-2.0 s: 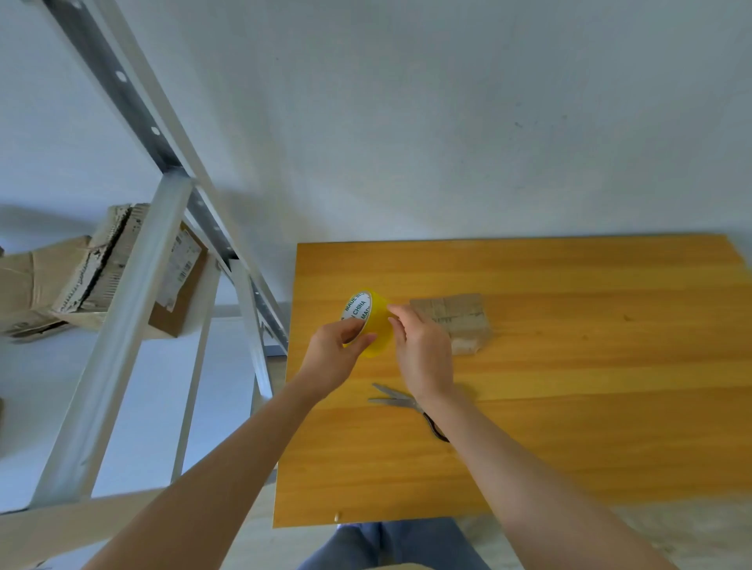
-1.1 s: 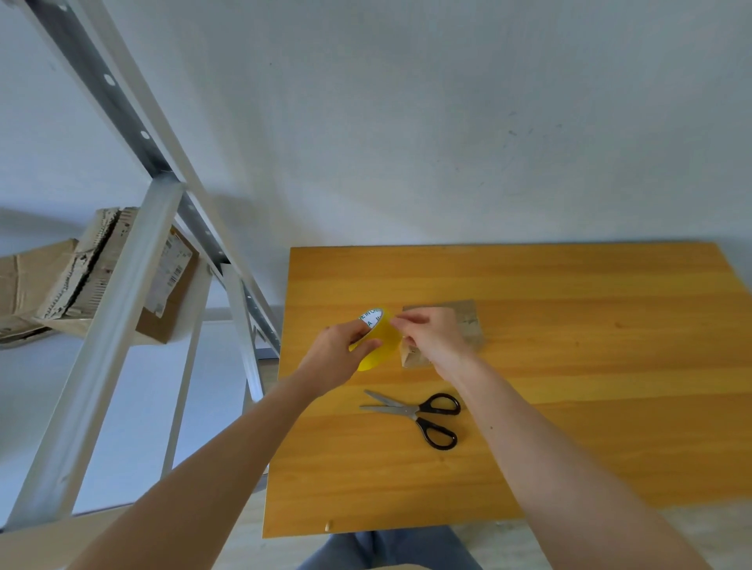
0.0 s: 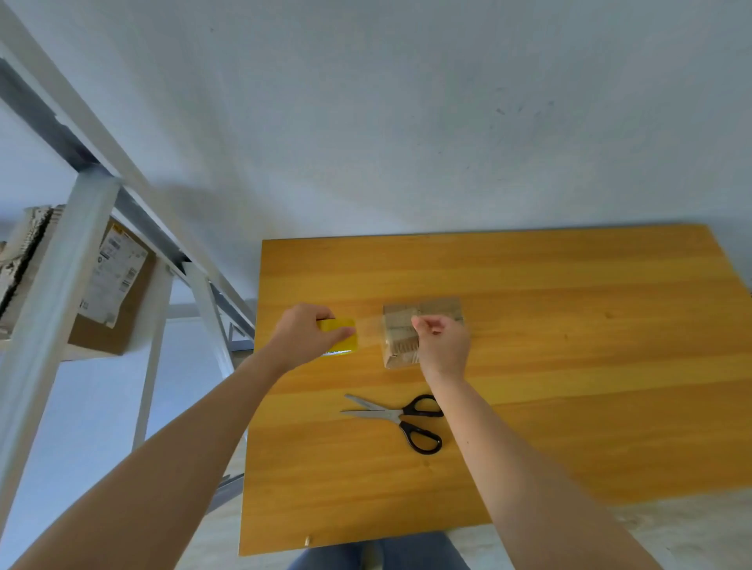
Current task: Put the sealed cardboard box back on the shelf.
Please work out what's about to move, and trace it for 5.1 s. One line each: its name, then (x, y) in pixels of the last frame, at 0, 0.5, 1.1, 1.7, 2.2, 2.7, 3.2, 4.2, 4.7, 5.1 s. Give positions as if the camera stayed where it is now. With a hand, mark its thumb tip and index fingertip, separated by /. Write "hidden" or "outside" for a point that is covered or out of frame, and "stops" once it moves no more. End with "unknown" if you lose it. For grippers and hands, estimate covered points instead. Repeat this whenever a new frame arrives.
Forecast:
yellow tape roll: (336, 337) (337, 340) (339, 339) (341, 307) (365, 293) (349, 292) (363, 306) (365, 327) (366, 313) (386, 314)
small taped cardboard box: (423, 331) (423, 331) (423, 331) (394, 321) (399, 329) (414, 329) (427, 333) (428, 338) (405, 337) (407, 339)
left hand: (355, 325)/(332, 328) (355, 326)/(336, 317) (357, 329)/(339, 334) (338, 331)/(345, 290) (330, 294)/(359, 261) (314, 292)/(359, 250) (329, 310)/(374, 269) (336, 330)/(356, 286) (335, 309)/(365, 258) (359, 300)/(381, 259)
right hand: (418, 313)/(417, 318) (409, 318)/(422, 330) (372, 360)/(386, 294) (384, 339)/(382, 283) (395, 342)/(407, 289) (417, 348)/(431, 297) (433, 356)/(444, 305) (387, 357)/(403, 299) (389, 352)/(408, 306) (406, 356)/(418, 302)

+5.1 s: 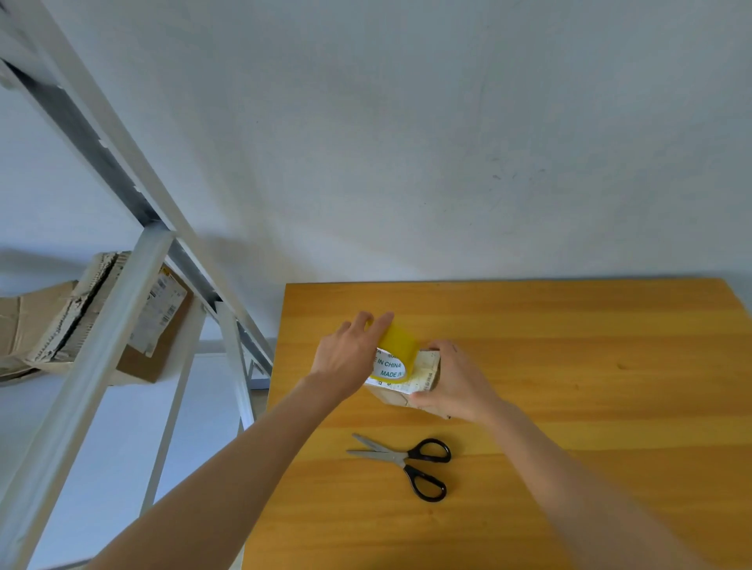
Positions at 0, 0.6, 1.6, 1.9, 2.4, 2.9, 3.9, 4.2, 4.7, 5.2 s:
yellow tape roll: (391, 354) (436, 372) (371, 350) (368, 355) (373, 365) (371, 365) (370, 326) (380, 327) (408, 342) (377, 323)
small taped cardboard box: (411, 380) (439, 400) (435, 383) (435, 382) (436, 379) (435, 374) (403, 344) (400, 362) (410, 380) (426, 366)
left hand: (367, 340)/(388, 303) (406, 369)/(419, 346) (341, 349)/(371, 318) (341, 355)/(370, 324) (345, 363)/(372, 332) (346, 362)/(362, 333) (341, 322)/(382, 280) (351, 317)/(369, 286) (376, 336)/(403, 303) (346, 319)/(374, 283)
right hand: (409, 396)/(423, 344) (431, 417)/(444, 367) (446, 416)/(459, 361) (446, 415)/(460, 360) (446, 409)/(467, 348) (393, 396)/(412, 325) (397, 369)/(412, 314) (393, 377)/(417, 326) (407, 392)/(424, 340) (426, 387)/(440, 334)

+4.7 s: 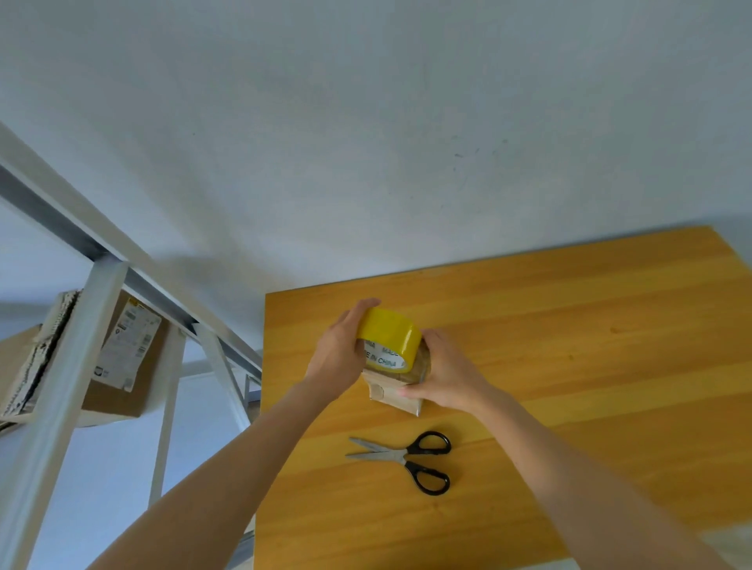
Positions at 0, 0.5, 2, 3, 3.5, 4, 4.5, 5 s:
yellow tape roll: (389, 340) (355, 324) (375, 343) (360, 348) (365, 346) (360, 348) (362, 346) (367, 347)
small taped cardboard box: (397, 377) (412, 360) (423, 365) (399, 370) (408, 369) stops
black-handled scissors: (403, 456) (403, 456) (403, 456) (403, 456) (403, 456) (402, 456) (409, 444) (434, 421)
left hand: (355, 338)/(379, 300) (323, 324)/(347, 284) (345, 347)/(365, 300) (342, 346)/(389, 314) (401, 365)/(394, 322) (396, 360)/(388, 323) stops
right hand: (395, 390)/(407, 334) (413, 382)/(422, 325) (394, 382)/(403, 310) (415, 398)/(424, 339) (428, 403)/(430, 348) (425, 468)/(420, 433) (410, 464)/(424, 448) (419, 422)/(425, 459)

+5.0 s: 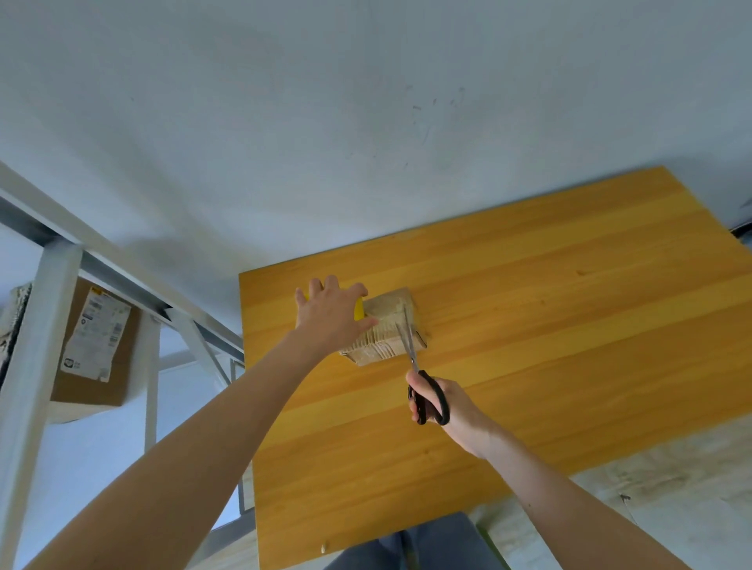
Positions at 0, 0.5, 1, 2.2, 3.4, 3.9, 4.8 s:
yellow tape roll: (345, 310) (347, 310) (346, 308) (314, 309) (337, 320) (323, 369) (320, 382)
black-handled scissors: (416, 370) (413, 350) (417, 349) (411, 340) (430, 334) (430, 342) (428, 348)
left hand: (378, 315)/(363, 286) (382, 314)/(365, 285) (381, 313)/(366, 286) (346, 328)/(384, 281) (322, 326)/(352, 295) (321, 333)/(320, 336) (301, 365)/(299, 353)
right hand: (401, 371)/(411, 407) (400, 348)/(409, 384) (402, 353)/(430, 381) (396, 344)/(423, 371) (417, 329)/(421, 374) (407, 345)/(442, 372) (415, 369)/(457, 347)

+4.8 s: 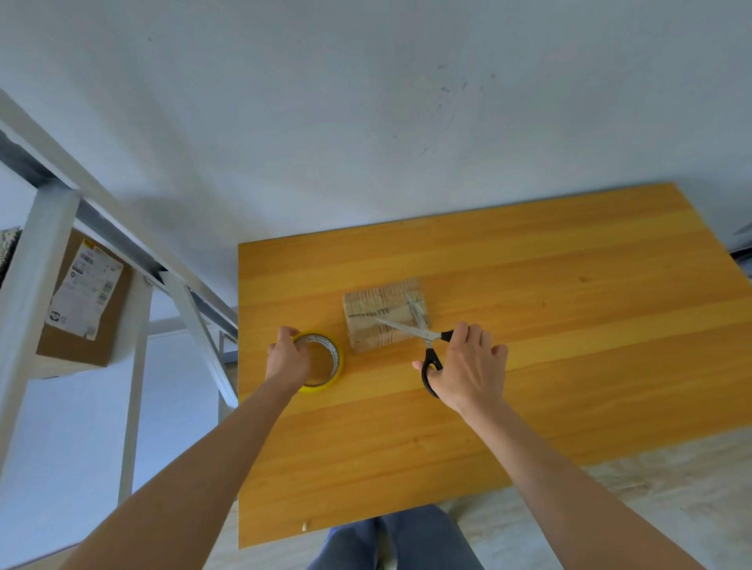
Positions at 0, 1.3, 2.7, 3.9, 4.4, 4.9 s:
small taped cardboard box: (385, 315) (385, 315) (385, 315) (385, 312) (388, 312) (407, 302)
black-handled scissors: (430, 337) (423, 341) (397, 391) (389, 397) stops
left hand: (297, 343)/(295, 331) (370, 344)/(346, 271) (400, 319)/(420, 284) (369, 337)/(334, 287) (362, 298)/(343, 303) (387, 324)/(369, 303)
right hand: (414, 357)/(458, 339) (396, 352)/(433, 354) (404, 401)/(412, 374) (399, 326)/(402, 297) (399, 329)/(412, 287) (423, 322)/(441, 291)

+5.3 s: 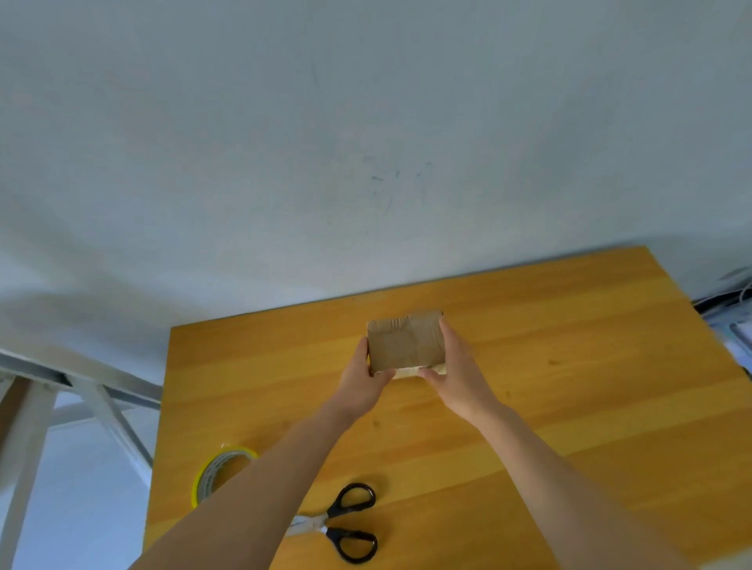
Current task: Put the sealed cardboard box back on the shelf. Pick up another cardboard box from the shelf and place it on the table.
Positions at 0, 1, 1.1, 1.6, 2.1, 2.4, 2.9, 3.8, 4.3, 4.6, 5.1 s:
small taped cardboard box: (407, 344) (448, 312) (448, 312) (448, 312) (448, 312) (448, 312) (448, 312) (448, 312) hidden hidden hidden
left hand: (391, 368)/(381, 333) (403, 338)/(391, 302) (394, 353)/(385, 311) outside/(345, 513) outside outside unknown
right hand: (417, 365)/(441, 316) (469, 334)/(468, 294) (470, 351)/(471, 306) outside/(475, 562) outside unknown

